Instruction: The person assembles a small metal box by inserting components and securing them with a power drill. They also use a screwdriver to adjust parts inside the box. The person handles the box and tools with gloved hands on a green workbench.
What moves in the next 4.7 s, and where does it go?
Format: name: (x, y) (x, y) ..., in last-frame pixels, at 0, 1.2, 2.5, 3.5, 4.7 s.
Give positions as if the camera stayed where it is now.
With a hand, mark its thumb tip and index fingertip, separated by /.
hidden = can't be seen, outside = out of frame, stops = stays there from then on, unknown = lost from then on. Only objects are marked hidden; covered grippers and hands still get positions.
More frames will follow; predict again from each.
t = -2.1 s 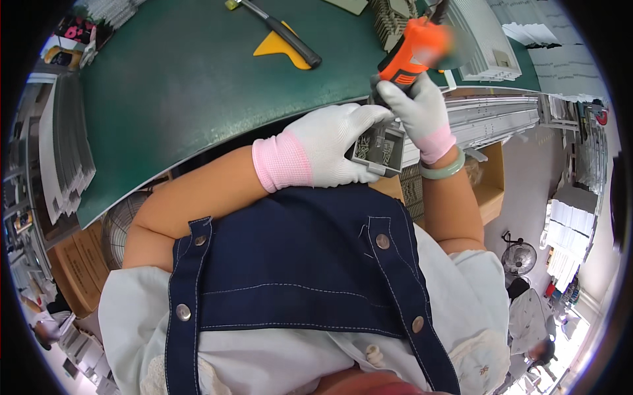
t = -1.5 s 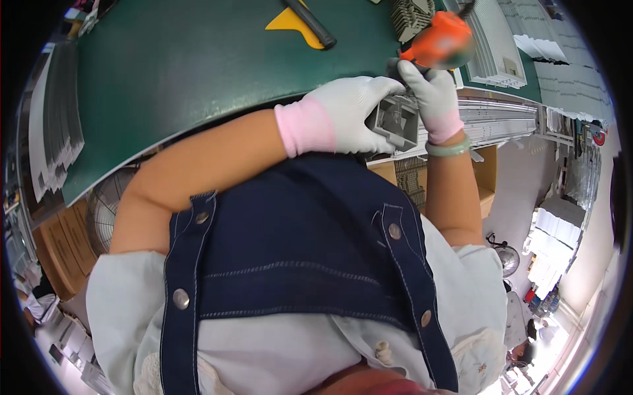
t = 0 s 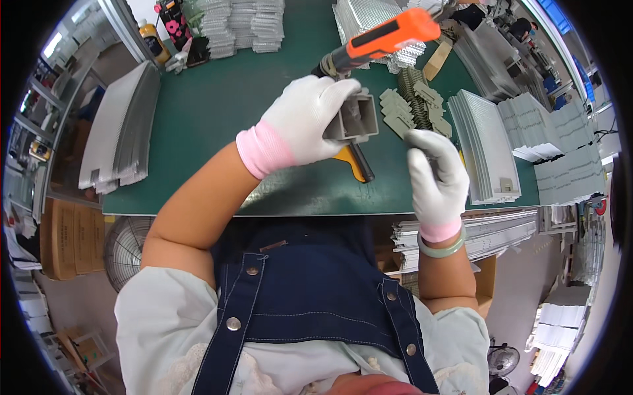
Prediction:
orange electric screwdriver: (381, 41) (383, 81) (363, 44) (402, 87) (403, 85)
small gray screw box: (354, 118) (361, 135) (354, 112) (375, 147) (377, 143)
left hand: (343, 136)/(360, 84) (348, 154)/(362, 113) (342, 131)/(350, 80) (362, 159)/(375, 119) (363, 161)/(375, 118)
right hand: (408, 155)/(411, 137) (370, 146)/(368, 142) (389, 150)/(390, 132) (379, 154)/(376, 150) (390, 152)/(389, 148)

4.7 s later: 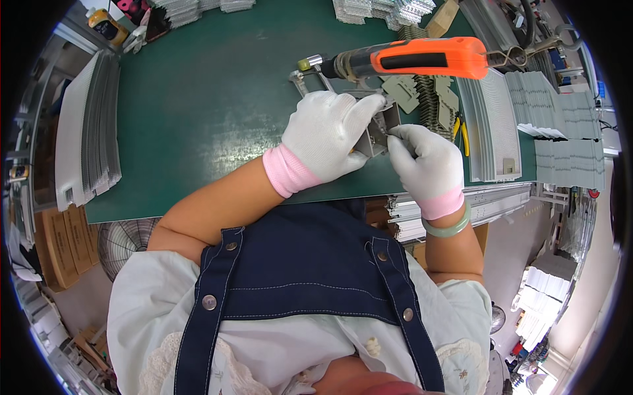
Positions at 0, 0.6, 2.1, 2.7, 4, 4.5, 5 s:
orange electric screwdriver: (415, 59) (416, 59) (418, 57) (420, 57) (356, 51) (383, 36) (411, 41)
left hand: (359, 147)/(377, 99) (359, 148)/(377, 100) (365, 149)/(381, 101) (365, 148)/(380, 99) (353, 138)/(372, 78) (351, 141)/(368, 81) (358, 150)/(375, 94)
right hand: (393, 140)/(392, 134) (402, 141)/(402, 135) (397, 145)/(396, 134) (396, 149)/(396, 137) (390, 175)/(394, 168) (391, 175)/(399, 171) (395, 150)/(396, 140)

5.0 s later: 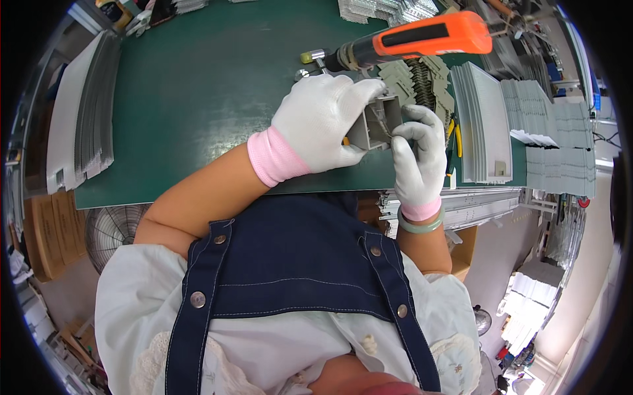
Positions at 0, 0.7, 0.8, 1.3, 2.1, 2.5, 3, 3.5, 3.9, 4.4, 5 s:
orange electric screwdriver: (415, 39) (419, 42) (420, 41) (412, 13) (514, 109) (504, 185) (467, 168) (468, 179) (458, 163) (461, 171) (465, 182)
small gray screw box: (378, 122) (381, 125) (382, 124) (350, 160) (392, 231) (426, 261) (413, 231) (406, 244) (406, 220) (403, 233) (401, 241)
left hand: (357, 140)/(378, 85) (360, 143)/(379, 88) (360, 142)/(379, 87) (321, 182)/(353, 95) (341, 264)/(424, 167) (398, 282)/(452, 225) (392, 248)/(429, 205) (387, 258)/(428, 214) (389, 237)/(422, 194) (385, 245)/(418, 202) (382, 256)/(421, 213)
right hand: (393, 141)/(395, 131) (412, 122)/(413, 112) (426, 108)/(427, 95) (372, 39)/(370, 18) (457, 110)/(442, 97) (470, 184)/(469, 174) (437, 175)/(440, 168) (432, 177)/(435, 168) (430, 166)/(433, 159) (427, 173)/(428, 166) (430, 182)/(430, 176)

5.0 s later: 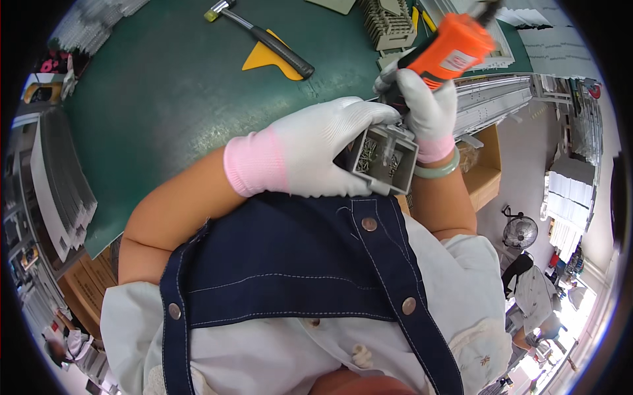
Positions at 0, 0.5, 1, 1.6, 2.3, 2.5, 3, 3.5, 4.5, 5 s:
orange electric screwdriver: (445, 57) (459, 35) hidden hidden hidden hidden hidden outside outside outside
small gray screw box: (384, 160) (398, 155) (364, 79) (251, 42) (244, 36) (237, 32) (253, 39) (280, 41) (243, 55) (243, 44)
left hand: (367, 187)/(398, 115) (373, 184)/(407, 101) (347, 127)/(319, 0) (269, 96)/outside (255, 88)/outside (260, 73)/outside (268, 75)/outside (280, 81)/outside (247, 70)/(228, 20) (243, 71)/(221, 15)
right hand: (395, 71)/(395, 66) (417, 52)/(400, 30) unknown

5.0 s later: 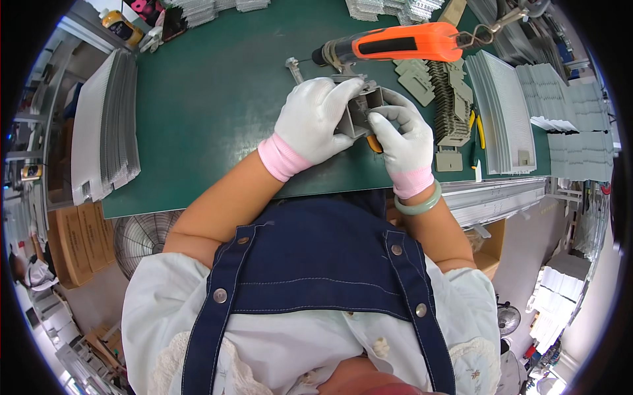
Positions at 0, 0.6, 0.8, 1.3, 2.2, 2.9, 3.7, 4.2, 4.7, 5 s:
orange electric screwdriver: (394, 44) (397, 45) (396, 42) (396, 41) (395, 38) (393, 36) (383, 10) (406, 46) (402, 42) (403, 42)
small gray screw box: (361, 113) (364, 112) (364, 111) (362, 111) (362, 108) (361, 110) (356, 102) (373, 126) (374, 120) (375, 121)
left hand: (347, 131)/(358, 81) (354, 127)/(361, 80) (352, 127)/(361, 78) (355, 129)/(359, 78) (352, 128)/(356, 77) (354, 127)/(356, 75) (366, 118)/(357, 59) (368, 138)/(375, 88) stops
right hand: (373, 117)/(370, 113) (378, 139)/(376, 116) (378, 138)/(378, 113) (382, 126)/(376, 111) (377, 122)/(376, 108) (387, 125)/(381, 109) (381, 99)/(373, 82) (387, 115)/(385, 107) (394, 125)/(390, 114) (392, 129)/(388, 116)

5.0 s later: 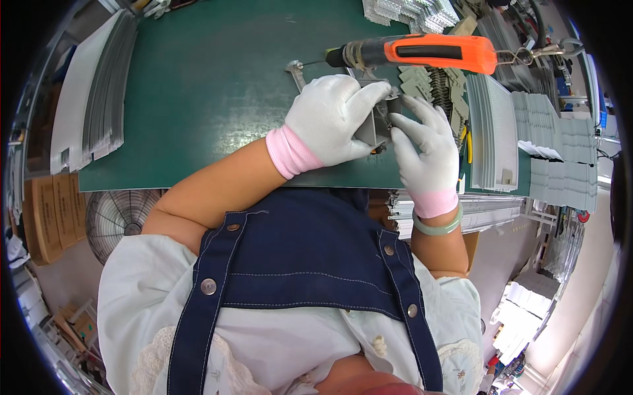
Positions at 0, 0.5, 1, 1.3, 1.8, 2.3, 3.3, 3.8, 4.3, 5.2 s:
orange electric screwdriver: (423, 52) (423, 52) (423, 47) (421, 46) (420, 45) (418, 19) (435, 58) stops
small gray screw box: (381, 121) (381, 121) (380, 119) (378, 119) (377, 118) (378, 103) (391, 130) stops
left hand: (369, 138)/(386, 87) (368, 137)/(387, 85) (368, 135)/(386, 83) (366, 135)/(384, 84) (366, 135)/(382, 82) (367, 121)/(386, 60) (377, 146)/(398, 93) stops
right hand: (396, 132)/(394, 119) (394, 130)/(397, 117) (394, 153)/(394, 130) (398, 130)/(395, 110) (396, 135)/(393, 116) (406, 111)/(403, 94) (399, 139)/(405, 128) (393, 153)/(398, 136) (401, 140)/(404, 132) (403, 131)/(414, 115)

